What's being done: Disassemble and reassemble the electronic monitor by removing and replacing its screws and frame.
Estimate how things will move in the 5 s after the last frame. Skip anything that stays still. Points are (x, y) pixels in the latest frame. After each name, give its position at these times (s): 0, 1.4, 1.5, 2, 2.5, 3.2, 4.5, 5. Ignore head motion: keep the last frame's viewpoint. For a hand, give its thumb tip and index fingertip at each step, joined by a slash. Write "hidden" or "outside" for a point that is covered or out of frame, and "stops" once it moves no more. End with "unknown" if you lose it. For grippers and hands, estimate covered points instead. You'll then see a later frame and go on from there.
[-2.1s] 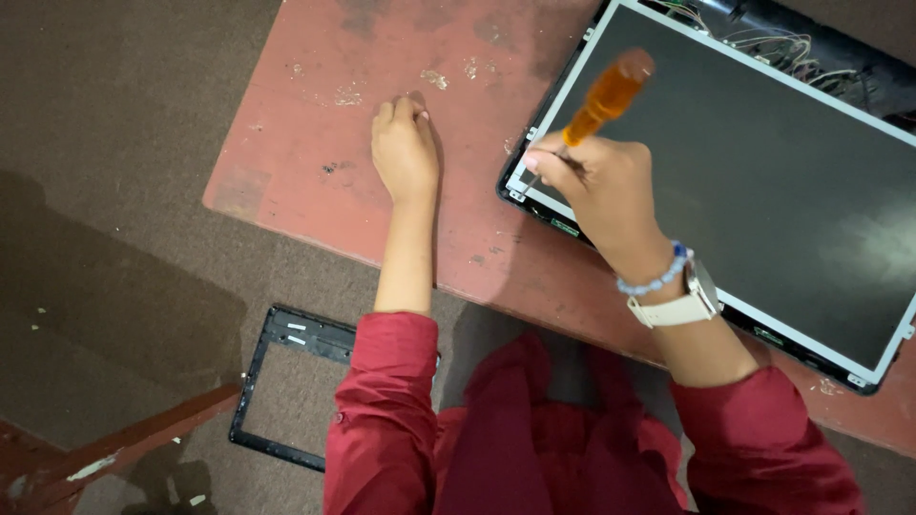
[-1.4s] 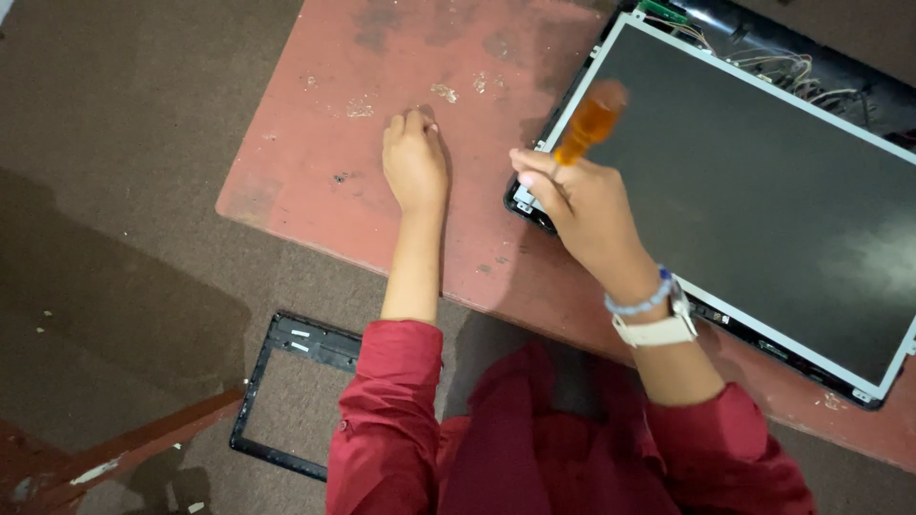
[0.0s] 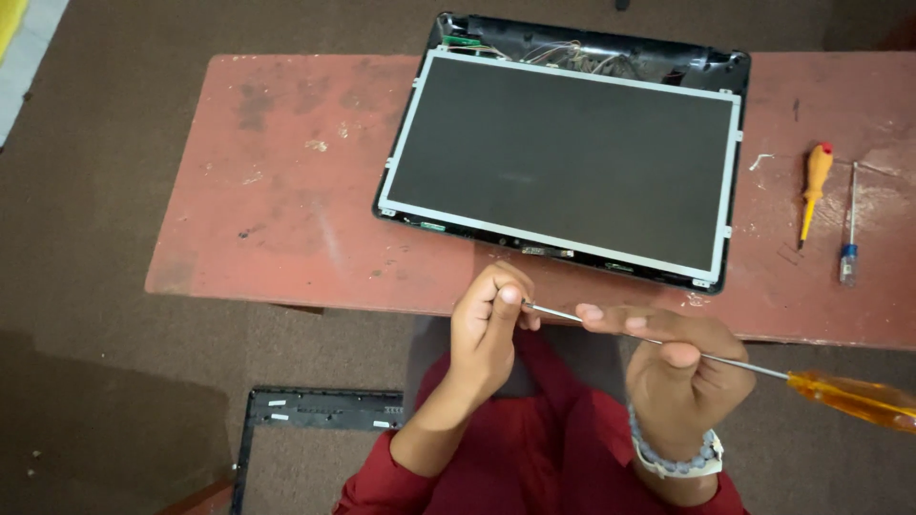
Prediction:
long screwdriver with translucent orange handle: (794, 381) outside (901, 256) (853, 234) (863, 228) (793, 228) (791, 276) hidden
black Axioo monitor: (563, 150) (563, 150) (563, 150) (563, 150) (563, 150) (563, 150) (536, 138) (551, 147)
left hand: (511, 287)/(526, 312) (731, 289)/(724, 286) (732, 280)/(727, 273) (719, 283)/(711, 276) (710, 282)/(708, 276) (711, 286)/(709, 276) (705, 292)/(710, 284) (734, 242)/(738, 203)
right hand: (680, 350)/(632, 321) (786, 270)/(784, 269) (774, 248)/(771, 271) (757, 239)/(746, 258) (796, 254)/(790, 226) (740, 247)/(751, 248) (754, 267)/(748, 274) unknown

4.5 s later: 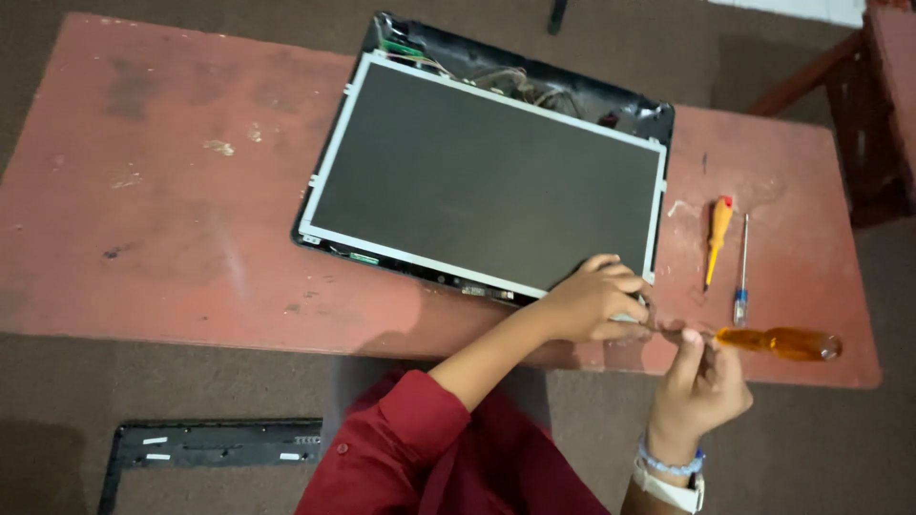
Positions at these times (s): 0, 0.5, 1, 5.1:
black Axioo monitor: (490, 169) (502, 175) (440, 252) (429, 222)
black Axioo front bezel frame: (229, 443) (229, 443) (229, 443) (577, 101)
left hand: (646, 340)/(649, 329) (668, 288)/(672, 250) (346, 417)/(387, 384) unknown

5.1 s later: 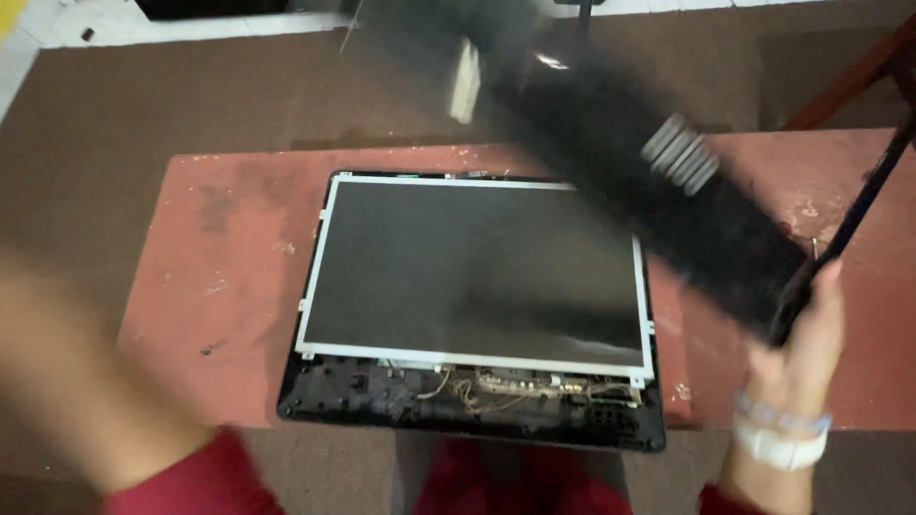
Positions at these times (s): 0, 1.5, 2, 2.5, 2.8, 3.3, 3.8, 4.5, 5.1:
black Axioo front bezel frame: (608, 150) (658, 129) (647, 121) (496, 189) (474, 332) (466, 377) (463, 384) (487, 395) (475, 398)
right hand: (825, 263)/(787, 232) (738, 185)/(726, 193) (742, 181)/(727, 178) (735, 195)/(695, 184) (705, 303)/(691, 304) (663, 370)/(668, 385) (649, 375)/(664, 386) (686, 370)/(693, 402) (668, 394)/(672, 353)

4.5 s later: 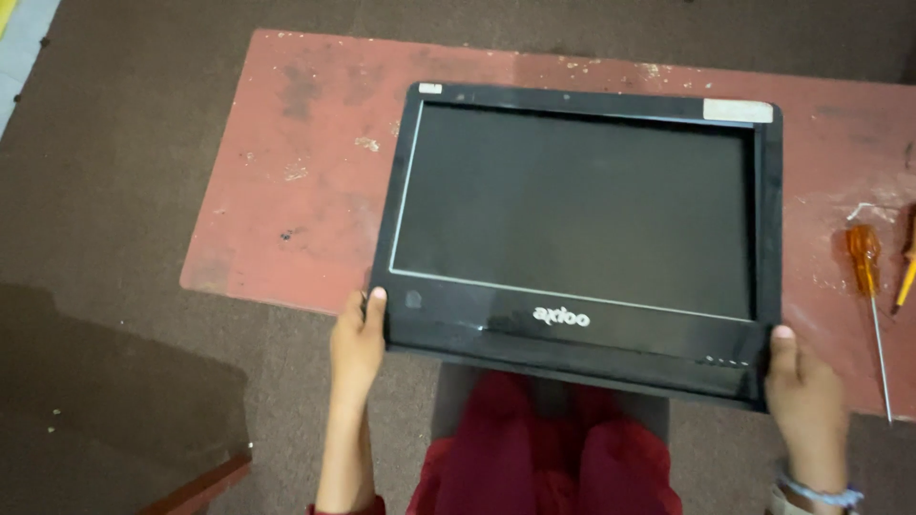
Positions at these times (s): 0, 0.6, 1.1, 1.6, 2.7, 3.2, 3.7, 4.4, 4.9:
left hand: (376, 291)/(377, 313) (365, 301)/(379, 270) (372, 308)/(381, 334) (374, 306)/(369, 341) (387, 218)/(400, 227) (400, 187)/(404, 205) (408, 106)/(415, 123) (444, 84)/(433, 67) (566, 84)/(542, 93)
right hand: (784, 331)/(777, 365) (779, 349)/(790, 309) (793, 348)/(794, 398) (790, 352)/(785, 395) (791, 262)/(781, 271) (775, 209)/(762, 232) (769, 122)/(771, 160) (742, 96)/(770, 89) (603, 82)/(621, 100)

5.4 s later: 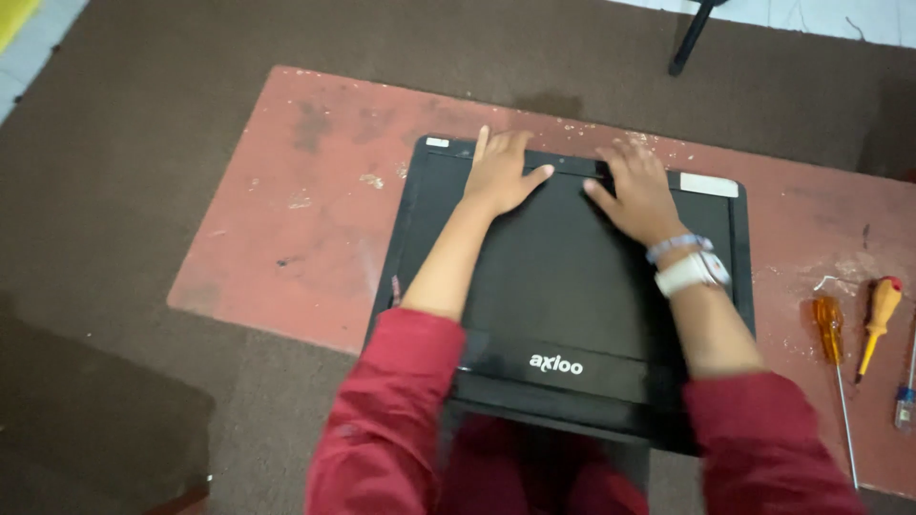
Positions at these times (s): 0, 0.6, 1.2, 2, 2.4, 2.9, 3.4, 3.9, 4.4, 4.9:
black Axioo monitor: (563, 283) (571, 308) (576, 370) (629, 259) (613, 181) (653, 220) (608, 351) (615, 331) (596, 305) (581, 278)
black Axioo front bezel frame: (557, 366) (555, 372) (561, 380) (631, 78) hidden hidden hidden hidden hidden hidden
left hand: (551, 171)/(530, 141) (457, 413)/(441, 358) (457, 421)/(457, 413) (471, 301)/(412, 220) (576, 435)/(583, 440) (582, 448)/(605, 462) (522, 455)/(536, 478) (459, 364)/(459, 396) (462, 312)/(432, 322) (472, 312)/(429, 345)
right hand: (590, 185)/(601, 152) (631, 444)/(638, 414) (643, 444)/(636, 428) (893, 235)/(915, 110) (874, 83)/outside (866, 109)/(855, 117) (800, 347)/(794, 329) (746, 409)/(741, 381) (696, 435)/(713, 410) (705, 393)/(719, 366)

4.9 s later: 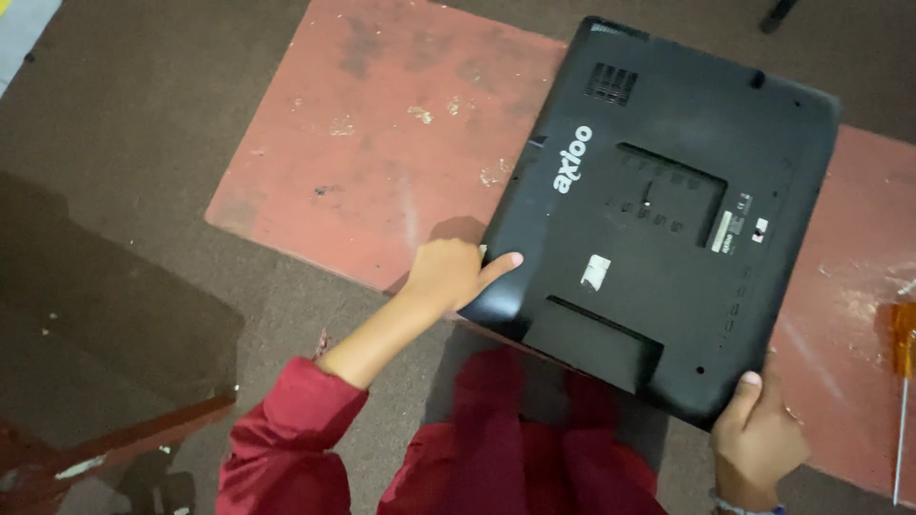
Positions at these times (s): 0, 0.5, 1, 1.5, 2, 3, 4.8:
long screwdriver with translucent orange handle: (905, 369) (905, 369) (880, 287) (465, 135) (426, 143) (504, 166) outside
black Axioo monitor: (658, 222) (591, 229) stops
left hand: (517, 256)/(467, 284) (150, 348)/(169, 373) (309, 228)/(314, 240) (327, 229)/(298, 217) (330, 231)/(305, 215) (339, 217)/(324, 207) (625, 454)/(631, 463)
right hand: (755, 376)/(776, 352) (735, 182)/(741, 170) (840, 235)/(849, 218) (540, 103)/(562, 89) (472, 126)/(479, 116) (569, 147)/(573, 144) outside

